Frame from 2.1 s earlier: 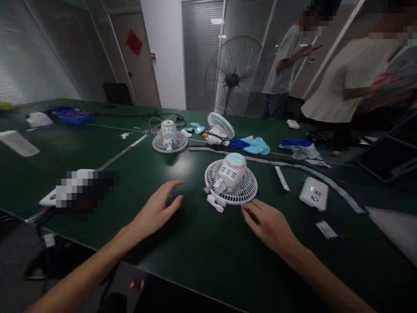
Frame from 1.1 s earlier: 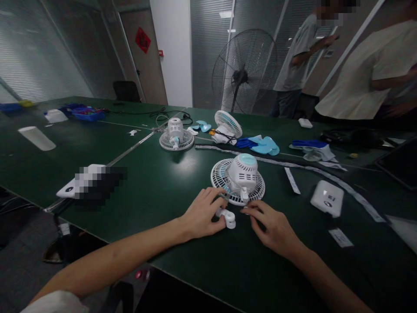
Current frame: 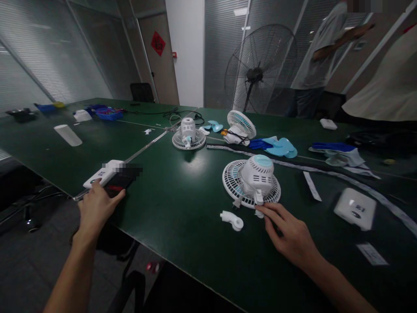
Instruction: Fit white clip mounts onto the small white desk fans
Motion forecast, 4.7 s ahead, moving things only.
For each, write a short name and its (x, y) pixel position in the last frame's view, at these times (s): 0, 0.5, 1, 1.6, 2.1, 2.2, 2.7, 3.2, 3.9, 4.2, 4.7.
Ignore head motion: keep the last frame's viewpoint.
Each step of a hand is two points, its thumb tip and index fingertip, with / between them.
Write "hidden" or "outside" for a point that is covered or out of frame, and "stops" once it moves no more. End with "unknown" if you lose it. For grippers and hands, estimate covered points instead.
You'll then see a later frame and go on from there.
white clip mount: (232, 220) (232, 220) (232, 220) (244, 225) (237, 208) (235, 204) (237, 201) (240, 197) (239, 196) (242, 199) (244, 199)
white screw knob: (259, 214) (259, 214) (260, 216) (261, 218) (274, 188) (269, 191) (270, 192) (269, 193) (260, 199) (255, 198) (254, 195)
black smartphone: (120, 182) (169, 202) (145, 192) (120, 183) stops
left hand: (124, 189)/(100, 182) (172, 210)/(155, 194) unknown
right hand: (268, 221)/(255, 207) (269, 221)/(256, 207) (268, 223)/(255, 211) (266, 223)/(256, 215) (273, 191)/(270, 184) (269, 194)/(266, 187) (269, 195)/(266, 188) (269, 197)/(267, 187) (260, 202)/(259, 195) (260, 201)/(255, 196) (264, 200)/(251, 192)

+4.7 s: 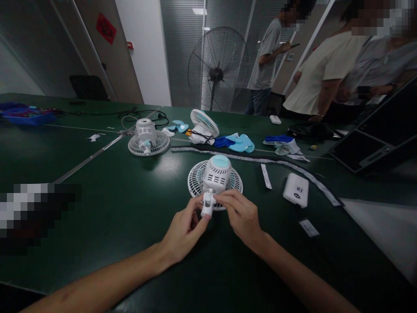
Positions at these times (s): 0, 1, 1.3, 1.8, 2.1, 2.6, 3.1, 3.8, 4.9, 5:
white clip mount: (207, 204) (204, 202) (204, 203) (205, 204) (204, 204) (205, 204) (205, 205) (205, 205) (194, 195) (188, 195)
left hand: (206, 215)/(207, 198) (208, 214)/(204, 199) (208, 215)/(204, 200) (208, 215)/(204, 200) (208, 214)/(205, 200) (208, 216)/(206, 201) (209, 216)/(206, 201) (209, 216)/(205, 201) (197, 200)/(202, 191) (193, 199)/(196, 193)
right hand: (225, 203)/(212, 198) (217, 203)/(215, 201) (219, 201)/(216, 203) (217, 204)/(215, 199) (217, 202)/(214, 202) (219, 202)/(215, 202) (220, 203)/(216, 202) (217, 206)/(215, 203) (226, 201)/(220, 205) (229, 201)/(222, 205)

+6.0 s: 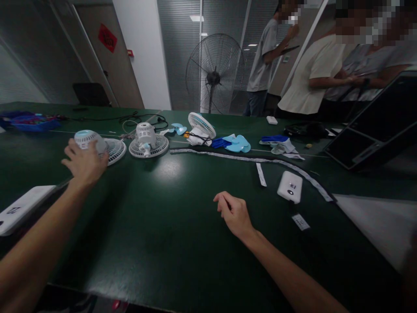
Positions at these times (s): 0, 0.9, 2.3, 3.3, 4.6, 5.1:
white desk fan with dark hole: (148, 141) (148, 143) (211, 178) stops
white clip mount: hidden hidden (196, 218) (204, 212) (205, 200) (205, 201)
light blue screw knob: (147, 146) hidden hidden (217, 198) (216, 198) (212, 197)
right hand: (220, 197)/(215, 203) (219, 198)/(213, 204) (240, 201)/(241, 187) (219, 201)/(215, 196) (215, 202)/(213, 195) (216, 197)/(214, 196)

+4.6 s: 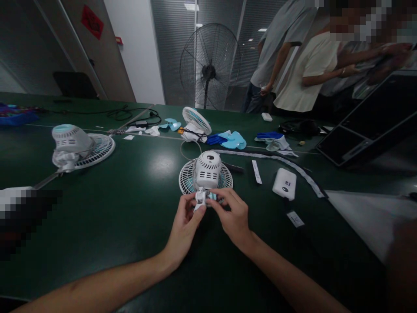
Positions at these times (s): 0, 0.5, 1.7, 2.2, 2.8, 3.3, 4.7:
long gray strip with black edges: (268, 157) (268, 157) (274, 157) (354, 145) (350, 162) stops
right hand: (210, 202)/(208, 195) (212, 197)/(210, 196) (244, 158)/(245, 154) (288, 141)/(296, 134) (214, 203)/(206, 196) (212, 199)/(208, 196) (208, 200)/(206, 194)

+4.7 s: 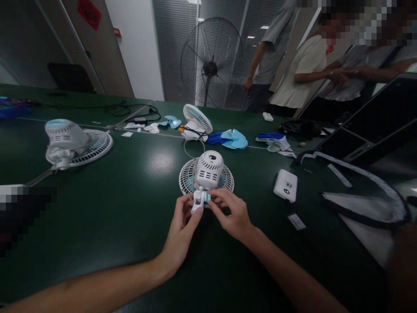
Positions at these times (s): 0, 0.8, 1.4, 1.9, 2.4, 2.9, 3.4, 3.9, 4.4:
white desk fan with dark hole: (207, 176) (207, 176) (207, 176) (207, 176) (207, 176) (207, 176) (207, 176) (207, 176) (188, 176)
white clip mount: (198, 201) (198, 202) (197, 201) (199, 202) (198, 201) (197, 201) (198, 202) (198, 202) (157, 184)
light blue screw knob: (207, 197) (207, 198) (205, 197) (207, 198) (207, 198) (206, 197) (206, 198) (207, 198) (161, 183)
left hand: (201, 208)/(196, 197) (200, 207)/(195, 197) (199, 208)/(195, 195) (201, 208)/(196, 196) (201, 208)/(196, 197) (200, 208)/(197, 198) (200, 208)/(197, 197) (200, 208)/(195, 193) (167, 186)/(168, 181)
right hand: (210, 202)/(208, 196) (212, 204)/(207, 196) (213, 201)/(207, 194) (211, 195)/(210, 193) (212, 200)/(209, 195) (212, 204)/(209, 195) (213, 202)/(209, 198) (213, 199)/(209, 203) (221, 195)/(213, 197)

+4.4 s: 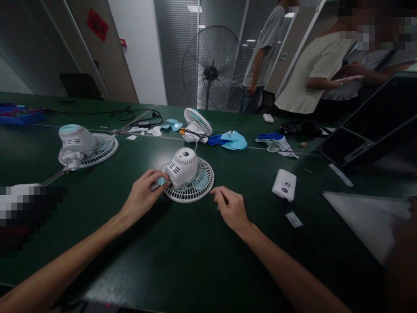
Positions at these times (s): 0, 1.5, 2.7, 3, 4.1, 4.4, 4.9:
white desk fan with blue cap: (85, 146) (87, 146) (205, 178) stops
white desk fan with dark hole: (187, 175) (153, 137) stops
white clip mount: (72, 160) (72, 160) (72, 160) (196, 214) (189, 216) (187, 211) (187, 206)
white clip mount: (158, 182) (145, 146) stops
light blue screw knob: (162, 181) (148, 143) stops
left hand: (167, 184)/(169, 180) (97, 155)/(99, 163) (197, 204)/(204, 194) (195, 226)/(198, 209) (191, 209)/(191, 201) (192, 206)/(187, 200) (189, 198)/(186, 196)
right hand: (217, 192)/(211, 195) (210, 196)/(205, 200) (236, 184)/(235, 176) (237, 188)/(238, 181) (224, 194)/(216, 190) (219, 198)/(213, 192) (221, 197)/(216, 191)

